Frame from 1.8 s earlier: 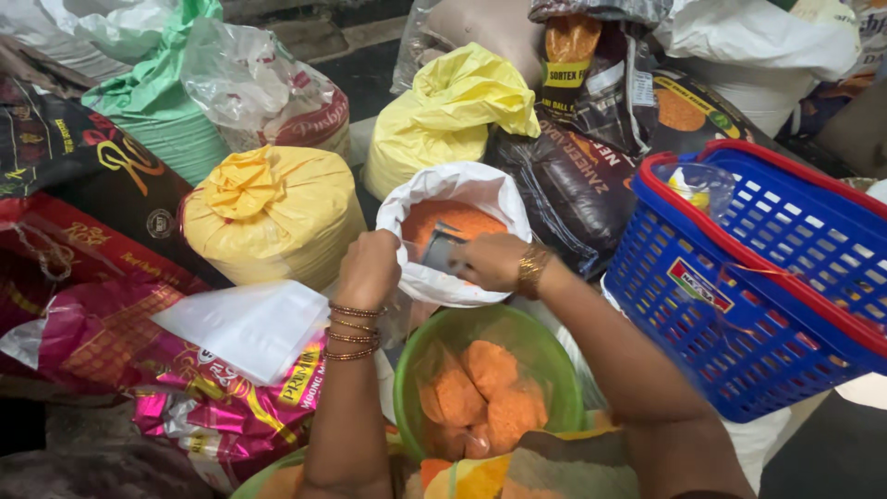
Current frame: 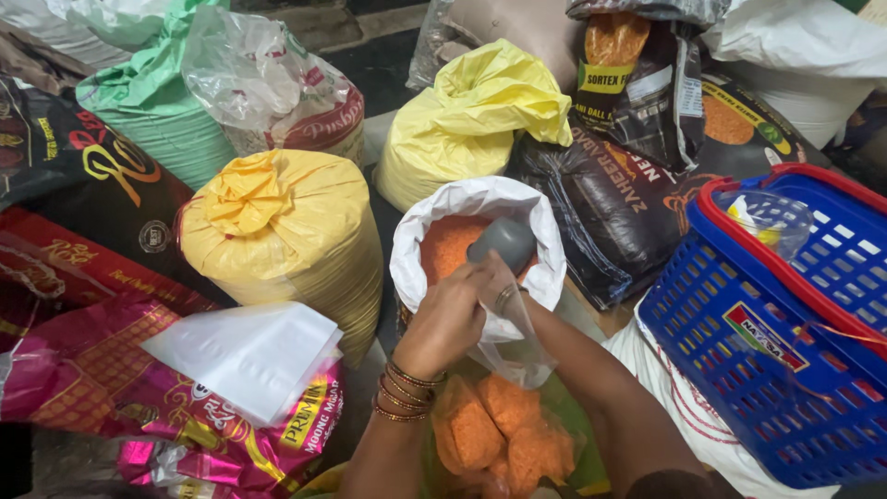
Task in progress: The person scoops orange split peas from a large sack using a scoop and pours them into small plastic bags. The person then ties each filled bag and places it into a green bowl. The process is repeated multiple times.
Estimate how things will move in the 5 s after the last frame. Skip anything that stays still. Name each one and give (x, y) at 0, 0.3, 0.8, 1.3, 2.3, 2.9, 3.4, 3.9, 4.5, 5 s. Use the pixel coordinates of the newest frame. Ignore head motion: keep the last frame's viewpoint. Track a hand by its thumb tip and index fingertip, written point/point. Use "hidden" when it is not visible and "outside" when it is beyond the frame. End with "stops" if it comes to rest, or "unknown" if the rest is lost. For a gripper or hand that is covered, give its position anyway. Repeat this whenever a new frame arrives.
grey plastic scoop: (503, 244) (477, 265) (450, 262) (527, 254) (543, 348) (501, 248) (476, 258) (455, 261) (537, 302) (535, 310)
small clear plastic bag: (510, 340) (526, 360) (543, 378) (514, 386) (503, 440) (516, 389) (494, 375) (490, 380) (495, 383) (494, 365)
left hand: (474, 304)/(493, 270) (491, 315)/(503, 297) (524, 339)/(530, 327) (512, 354)/(522, 332) (503, 376)/(491, 367) (491, 391)/(495, 352) (474, 390)/(476, 339) (468, 379)/(464, 328) (473, 373)/(464, 321) (480, 374)/(462, 320)
right hand: (466, 280)/(473, 277) (451, 280)/(460, 280) (481, 250)/(473, 259) (575, 236)/(569, 243) (511, 418)/(516, 413) (505, 247)/(506, 217) (452, 284)/(455, 280) (474, 254)/(482, 260) (579, 300)/(583, 281) (517, 387)/(534, 371)

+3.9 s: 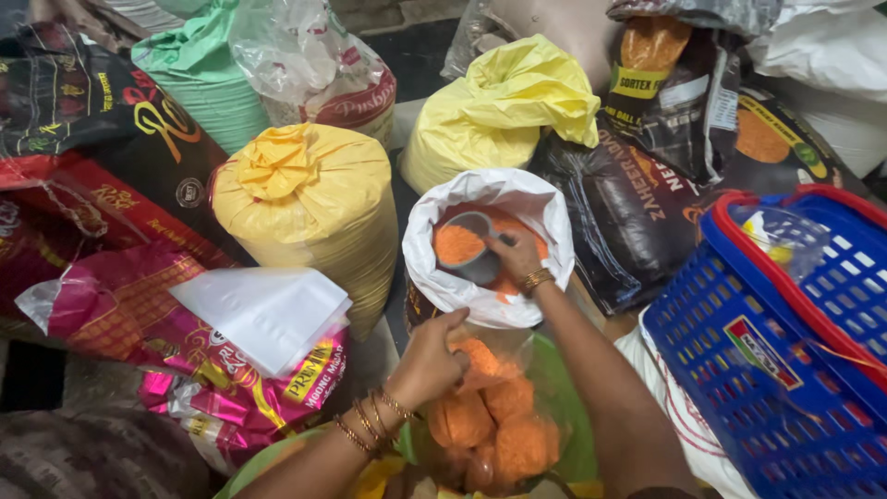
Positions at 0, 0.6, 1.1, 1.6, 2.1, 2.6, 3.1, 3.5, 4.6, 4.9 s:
grey plastic scoop: (467, 245) (534, 283) (530, 289) (551, 235) (481, 260) stops
small clear plastic bag: (482, 358) (488, 365) (489, 349) (487, 354) (490, 365) (482, 384) (472, 311) (477, 311) (479, 317) (488, 321)
left hand: (462, 354)/(464, 305) (467, 349)/(466, 300) (474, 352)/(464, 299) (466, 346)/(461, 295) (474, 347)/(468, 296) (476, 341)/(471, 302) (480, 280)/(474, 257) (470, 291)/(458, 255) (475, 293)/(468, 257) (481, 305)/(473, 267)
right hand: (485, 241)/(493, 248) (574, 285)/(581, 269) (504, 361)/(521, 347) (513, 304)/(534, 289) (474, 339)/(466, 333) (475, 376)/(477, 366) (474, 220)/(478, 231) (495, 217)/(486, 213) (519, 216)/(501, 200) (550, 280)/(515, 269)

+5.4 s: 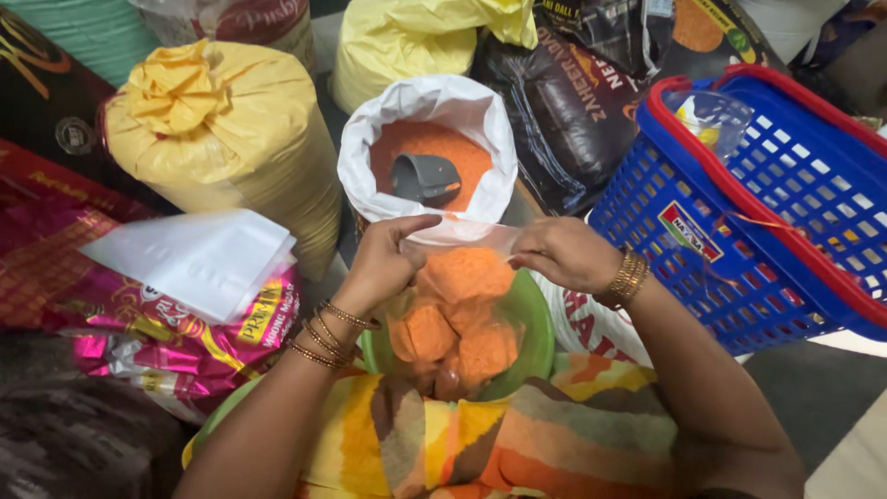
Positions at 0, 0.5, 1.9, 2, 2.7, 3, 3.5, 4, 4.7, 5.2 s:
small clear plastic bag: (466, 270) (470, 282) (448, 287) stops
small clear plastic bag: hidden hidden hidden hidden (207, 250) (211, 252) (188, 236) (201, 253) (371, 249) (472, 294)
left hand: (418, 260)/(438, 221) (435, 265)/(443, 242) (287, 284)/(282, 283) (290, 292)/(290, 291) (237, 268)/(214, 275) (222, 272)/(207, 263) (142, 238)/(144, 249) (163, 241)/(162, 252) (407, 280)/(413, 252) (465, 303)/(477, 267)
right hand: (517, 262)/(520, 262) (517, 267)/(515, 269) (460, 343)/(452, 326) (462, 343)/(455, 325) (468, 343)/(458, 324) (471, 346)/(457, 325) (469, 350)/(458, 329) (473, 353)/(458, 331) (444, 315)/(431, 288) (478, 277)/(473, 269)

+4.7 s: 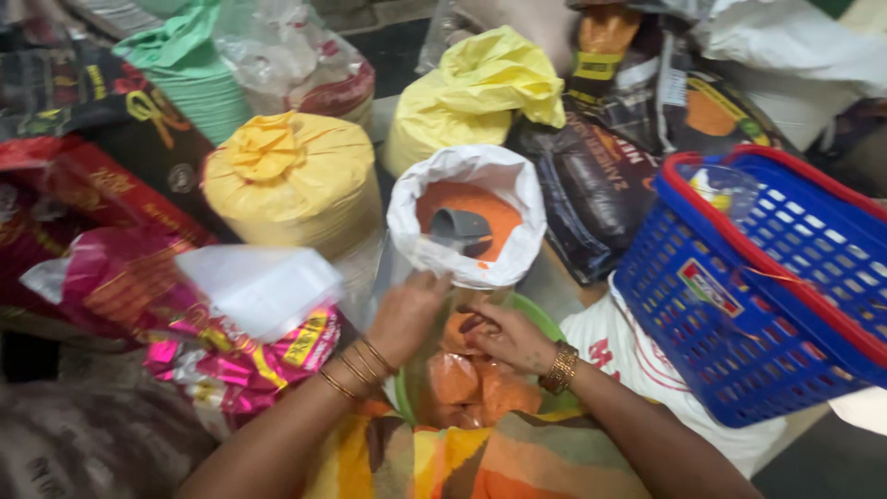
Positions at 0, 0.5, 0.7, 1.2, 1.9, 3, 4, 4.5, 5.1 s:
grey plastic scoop: (460, 230) (460, 230) (460, 230) (460, 230) (442, 226) (420, 219) (491, 261) (512, 275) (480, 210)
small clear plastic bag: (409, 274) (495, 322) (505, 329) (479, 353) (459, 284) (459, 314) (465, 347) (475, 355) (473, 322)
left hand: (438, 304)/(445, 279) (490, 327)/(502, 295) (467, 329)/(490, 291) (441, 328)/(466, 313) (415, 279)/(423, 227) (425, 301)/(443, 264) (441, 303)/(446, 293) (479, 320)/(465, 286) (455, 327)/(454, 287)
right hand: (469, 339)/(459, 314) (501, 310)/(497, 303) (523, 300)/(519, 295) (494, 323)/(492, 319) (437, 246)/(450, 241) (412, 225)/(423, 231) (508, 258)/(522, 254) (483, 341)/(473, 325) (494, 212)/(502, 200)

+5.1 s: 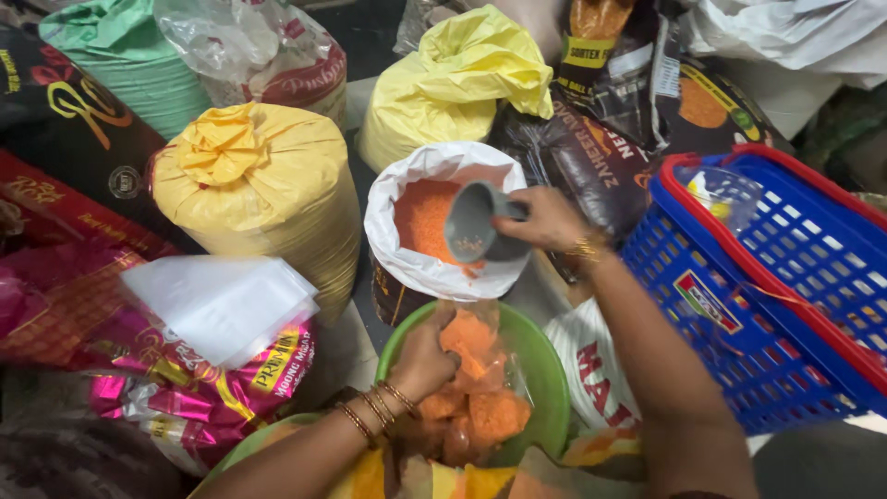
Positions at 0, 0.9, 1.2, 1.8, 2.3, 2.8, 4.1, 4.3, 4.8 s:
grey plastic scoop: (482, 223) (418, 224) (457, 223) (503, 304) (514, 291) (440, 231) stops
small clear plastic bag: (474, 347) (468, 331) (469, 341) (465, 358) (471, 352) (475, 362) (471, 326) (465, 354) (463, 336)
left hand: (455, 353)/(453, 307) (446, 357)/(448, 316) (449, 354)/(448, 313) (453, 352)/(456, 311) (452, 346)/(451, 307) (455, 343)/(455, 303) (466, 346)/(457, 314) (464, 333)/(463, 308) (450, 318)/(440, 285)
right hand: (498, 227)/(506, 211) (441, 228)/(441, 232) (492, 218)/(489, 222) (484, 366)/(496, 346) (533, 287)/(544, 280) (466, 333)/(452, 331) (445, 344)/(450, 341) (442, 330)/(453, 336) (475, 201)/(478, 196)

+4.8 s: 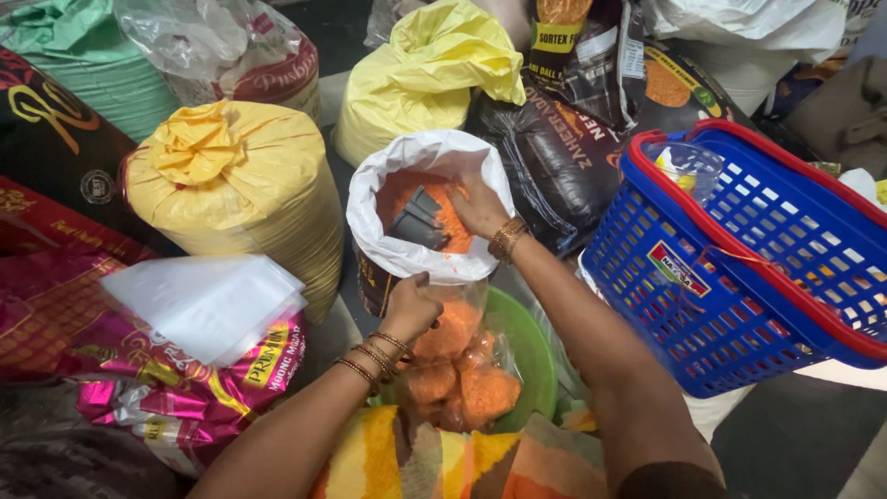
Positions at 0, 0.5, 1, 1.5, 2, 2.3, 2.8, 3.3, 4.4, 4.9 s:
small clear plastic bag: (449, 322) (458, 316) (466, 314) (438, 325) stops
small clear plastic bag: hidden hidden hidden hidden hidden hidden (219, 291) (300, 294) (441, 342) (455, 331)
left hand: (435, 305)/(424, 274) (451, 316)/(448, 274) (423, 305)/(433, 276) (415, 294)/(427, 289) (345, 287)/(355, 274) (267, 327)/(234, 305) (253, 317)/(253, 317) (350, 318)/(332, 317) (450, 311)/(461, 298) (524, 390)/(533, 377)
right hand: (453, 188)/(456, 183) (493, 313)/(476, 298) (508, 318)/(515, 316) (442, 377)/(429, 370) (424, 410)/(399, 375) (452, 426)/(437, 404) (447, 423)/(430, 403) (436, 363)/(430, 344) (483, 315)/(478, 301) (431, 330)/(415, 298)

